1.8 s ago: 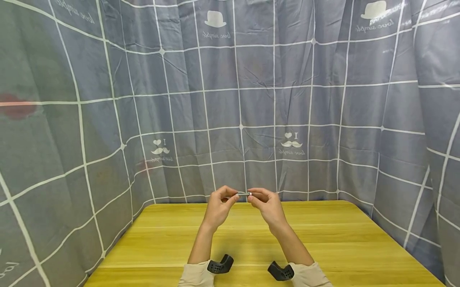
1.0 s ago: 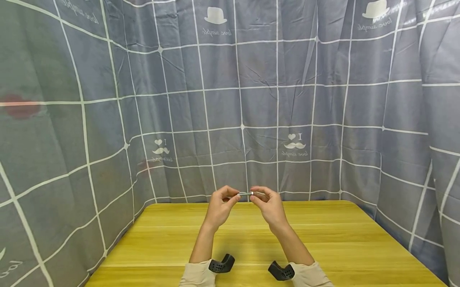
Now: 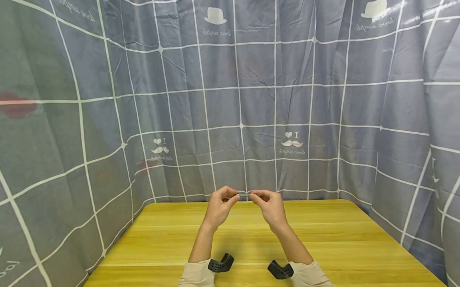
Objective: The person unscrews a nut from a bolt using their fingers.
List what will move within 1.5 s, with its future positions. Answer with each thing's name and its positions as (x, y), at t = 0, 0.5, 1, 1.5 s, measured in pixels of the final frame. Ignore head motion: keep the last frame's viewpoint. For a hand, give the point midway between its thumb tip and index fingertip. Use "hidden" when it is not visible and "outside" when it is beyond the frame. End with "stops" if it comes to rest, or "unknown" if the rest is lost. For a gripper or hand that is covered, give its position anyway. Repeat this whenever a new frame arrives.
silver metal bolt: (243, 195) (239, 205) (239, 220) (232, 227)
small silver nut: (251, 195) (264, 208) (271, 218) (277, 226)
left hand: (237, 197) (233, 205) (233, 221) (226, 227)
right hand: (248, 195) (259, 209) (268, 221) (274, 228)

